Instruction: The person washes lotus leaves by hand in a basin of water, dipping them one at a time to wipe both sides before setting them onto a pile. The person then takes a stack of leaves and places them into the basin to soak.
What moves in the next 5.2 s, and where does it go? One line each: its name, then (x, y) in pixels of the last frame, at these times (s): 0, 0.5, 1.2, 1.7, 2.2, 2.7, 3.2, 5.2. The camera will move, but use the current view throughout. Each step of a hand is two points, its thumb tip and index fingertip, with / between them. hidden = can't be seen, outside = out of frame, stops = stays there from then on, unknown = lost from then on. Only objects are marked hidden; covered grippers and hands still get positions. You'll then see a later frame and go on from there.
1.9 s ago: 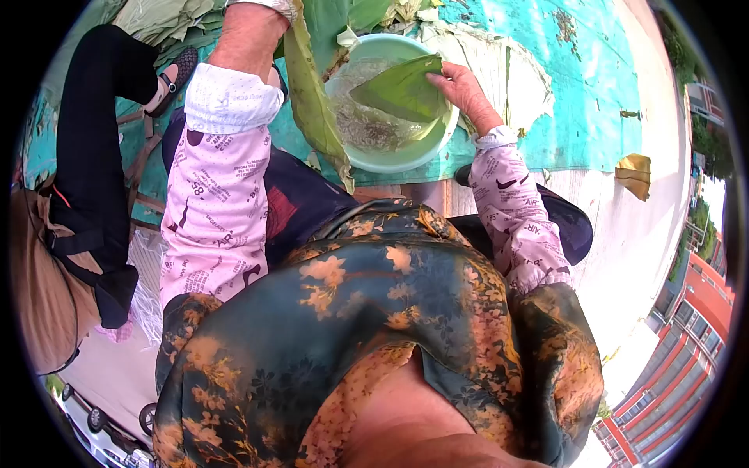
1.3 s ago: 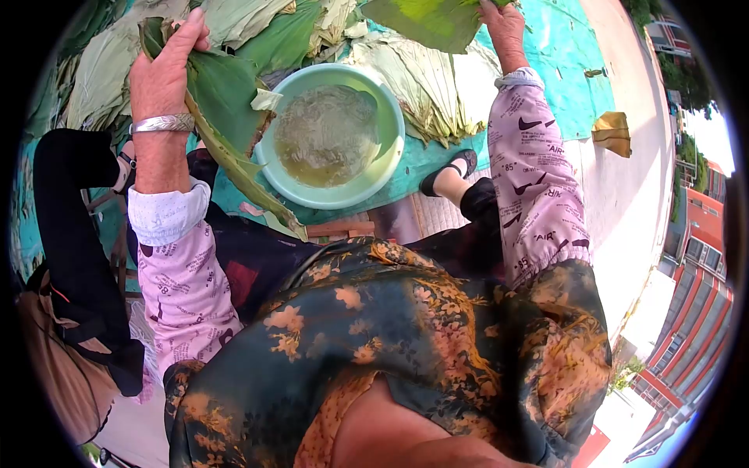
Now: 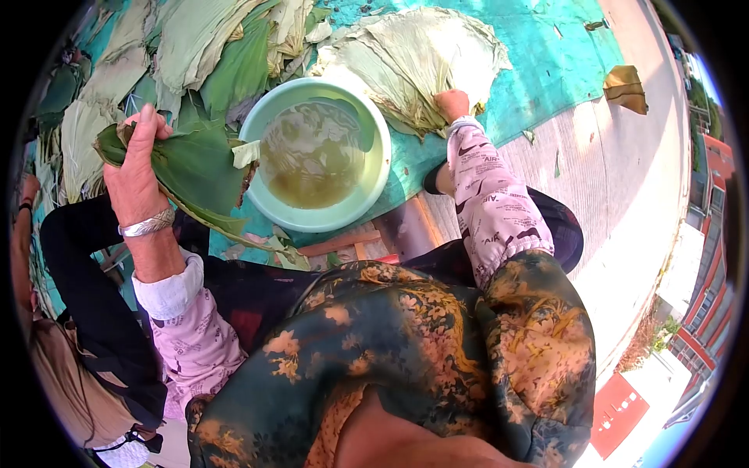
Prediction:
green lotus leaf with pale underside: (415, 61) (418, 62) (409, 97) stops
green lotus leaf with pale underside: hidden hidden (233, 189) (265, 190) (270, 186) (305, 126) (324, 155) hidden
large lotus leaf with torn brown edge: (205, 219) (202, 223) (244, 243) (262, 229) (251, 217) (203, 236) (182, 259) hidden
bunch of green lotus leaves: (195, 164) (194, 169) (212, 182) (228, 173) (224, 175) hidden hidden hidden
left hand: (144, 111)/(154, 116) (143, 113)/(152, 121) (172, 136)/(198, 133) (186, 122)/(214, 124) (186, 126)/(208, 128) (106, 191)/(127, 181) (90, 221)/(112, 208) unknown
right hand: (436, 97)/(440, 98) (452, 103)/(459, 101) (257, 148)/(260, 119) (263, 153)/(265, 139) (268, 164)/(265, 146) (309, 146)/(296, 133) (331, 193)/(314, 184) unknown

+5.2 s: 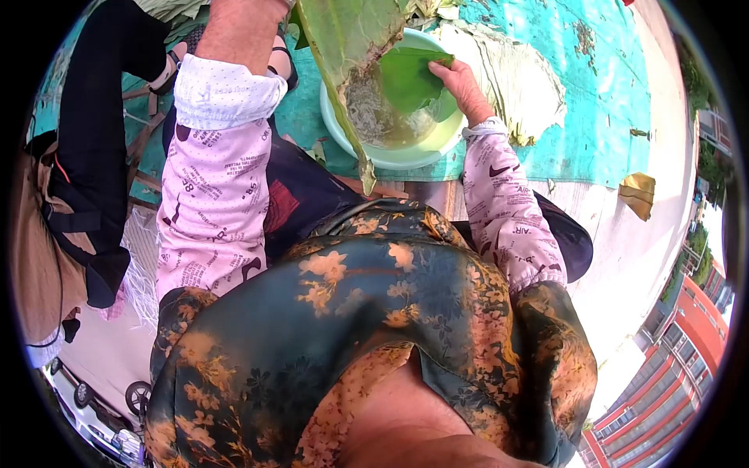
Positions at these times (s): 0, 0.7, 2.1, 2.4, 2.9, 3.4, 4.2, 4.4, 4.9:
green lotus leaf with pale underside: hidden (509, 26) (503, 36) (470, 49) (521, 30) (505, 68) (502, 72) (520, 87) (520, 87)
large lotus leaf with torn brown edge: hidden (341, 24) (347, 23) (356, 18) (360, 23) (361, 16) (361, 29) (370, 41) (393, 58)
bunch of green lotus leaves: hidden outside outside outside outside outside outside (324, 11) (336, 50)

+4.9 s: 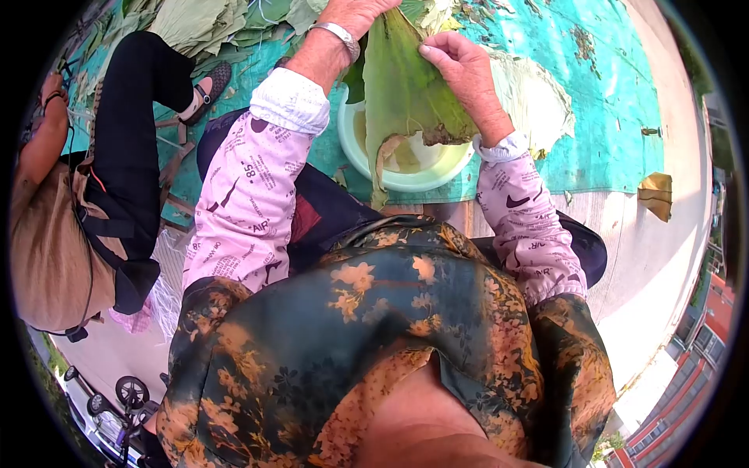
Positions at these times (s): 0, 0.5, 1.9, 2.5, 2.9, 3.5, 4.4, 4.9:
large lotus leaf with torn brown edge: (407, 84) (407, 101) (408, 19) (412, 23) (421, 58) (395, 109) (392, 114) (394, 119)
bunch of green lotus leaves: (355, 80) (358, 82) (353, 54) (356, 61) (366, 76) (358, 141) (364, 153) (367, 156)
left hand: outside (417, 9)/(413, 4) outside outside (368, 10)/(357, 7) (341, 90)/(329, 91) (344, 101)/(331, 100) (350, 102)/(339, 97)
right hand: (426, 51)/(428, 48) (419, 59)/(417, 54) (479, 81)/(471, 74) (483, 82)/(475, 77) (468, 101)/(467, 99) (438, 130)/(440, 120) (427, 143)/(433, 129) (420, 136)/(431, 111)

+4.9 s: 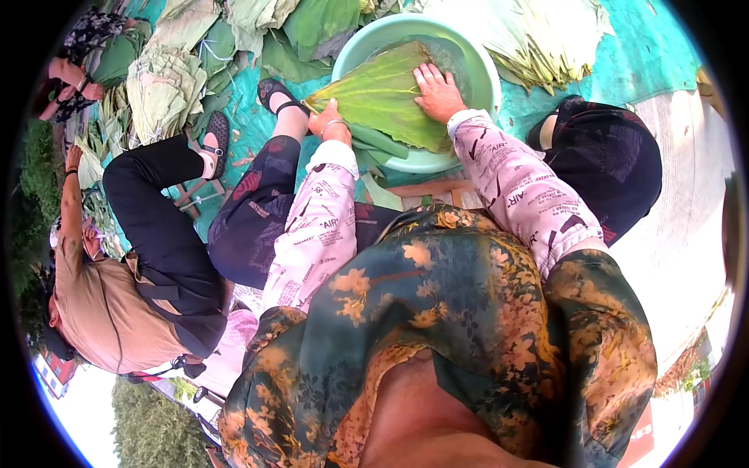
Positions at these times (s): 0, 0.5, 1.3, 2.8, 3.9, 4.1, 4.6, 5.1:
large lotus leaf with torn brown edge: (384, 94) (386, 98) (404, 93) (354, 84) (352, 84) (355, 85) (353, 87) (357, 81)
bunch of green lotus leaves: (374, 139) (373, 140) (377, 140) (326, 123) stops
left hand: (333, 98)/(322, 97) (337, 95)/(327, 93) (353, 98)/(342, 96) (286, 84)/(275, 85) (273, 92)/(264, 95) (274, 92)/(264, 95) (268, 94)/(257, 99) (278, 96)/(269, 97)
right hand: (418, 98)/(417, 69) (412, 89)/(407, 68) (405, 116)/(398, 94) (397, 119)/(395, 117) (398, 78)/(398, 78) (403, 84)/(403, 79) (412, 93)/(411, 93) (409, 124)/(404, 119)

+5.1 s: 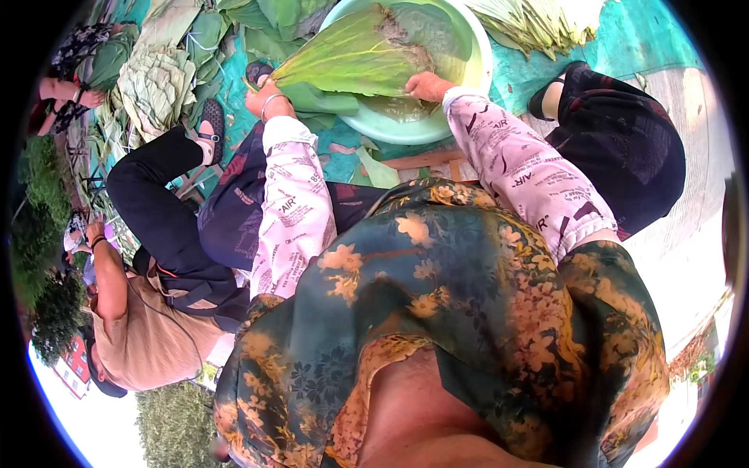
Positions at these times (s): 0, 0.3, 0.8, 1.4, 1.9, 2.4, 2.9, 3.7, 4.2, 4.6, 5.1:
large lotus leaf with torn brown edge: (351, 54) (349, 58) (358, 55) (354, 62) (347, 60) (350, 60) (352, 60) (374, 52) outside outside outside
bunch of green lotus leaves: (321, 101) (320, 101) (323, 102) (320, 104) (318, 101) (318, 103) (313, 101) (368, 62) (361, 63) (378, 76) (397, 88)
left hand: (270, 79)/(261, 81) (268, 75)/(259, 77) (274, 79)/(269, 82) (272, 80)/(264, 82) (267, 75)/(258, 78) (262, 78)/(253, 82) (260, 70)/(251, 74) (368, 63)/(362, 47) (367, 62)/(363, 49) (381, 76)/(381, 57) (406, 84)/(405, 71)
right hand: (412, 95)/(407, 90) (406, 94)/(406, 96) (424, 91)/(431, 93) (427, 55)/(421, 53) (405, 88)/(403, 90) (412, 62)/(416, 70) (418, 53)/(422, 48) (350, 35)/(343, 49) outside outside (573, 26)/(571, 23)

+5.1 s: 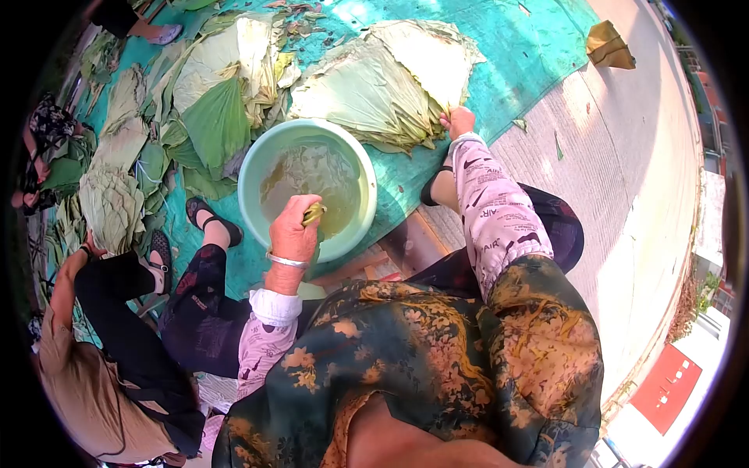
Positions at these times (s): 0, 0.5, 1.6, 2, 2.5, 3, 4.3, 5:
large lotus leaf with torn brown edge: (431, 61) (428, 70) (358, 109) stops
bunch of green lotus leaves: (312, 215) (313, 218) (286, 185) (290, 166) (300, 180) (303, 181) (298, 176) (297, 176)
left hand: (319, 211)/(316, 200) (318, 213)/(316, 200) (261, 181)/(257, 171) (288, 197)/(293, 187) (300, 220)/(296, 197) (307, 225)/(297, 202) (283, 178)/(281, 172) (288, 178)/(289, 171)
right hand: (451, 105)/(449, 104) (453, 119)/(454, 120) (297, 159)/(292, 152) (320, 176)/(311, 175) (327, 213)/(306, 196) (327, 216)/(307, 196) (309, 170)/(308, 161) (302, 153)/(307, 165)

